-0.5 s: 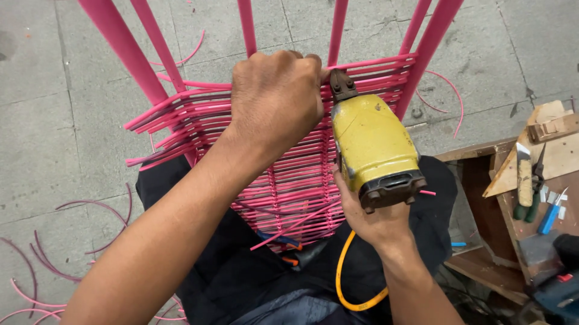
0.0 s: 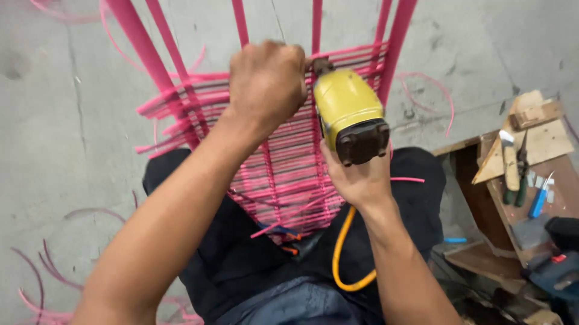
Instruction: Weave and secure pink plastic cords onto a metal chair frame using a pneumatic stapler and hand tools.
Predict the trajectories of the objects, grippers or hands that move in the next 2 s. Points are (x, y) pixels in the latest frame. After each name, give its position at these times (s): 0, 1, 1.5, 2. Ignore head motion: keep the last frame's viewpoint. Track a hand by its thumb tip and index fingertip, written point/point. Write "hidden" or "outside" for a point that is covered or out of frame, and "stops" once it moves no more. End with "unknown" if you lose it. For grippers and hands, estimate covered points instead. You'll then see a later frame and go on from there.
yellow pneumatic stapler: (348, 110) (353, 176) (314, 189) (314, 243)
left hand: (300, 65)/(298, 68) (238, 76)/(237, 75) (230, 82)/(234, 79) (241, 92)/(234, 86)
right hand: (322, 146)/(331, 129) (326, 201)/(331, 183) (309, 221)/(305, 204) (315, 266)/(311, 219)

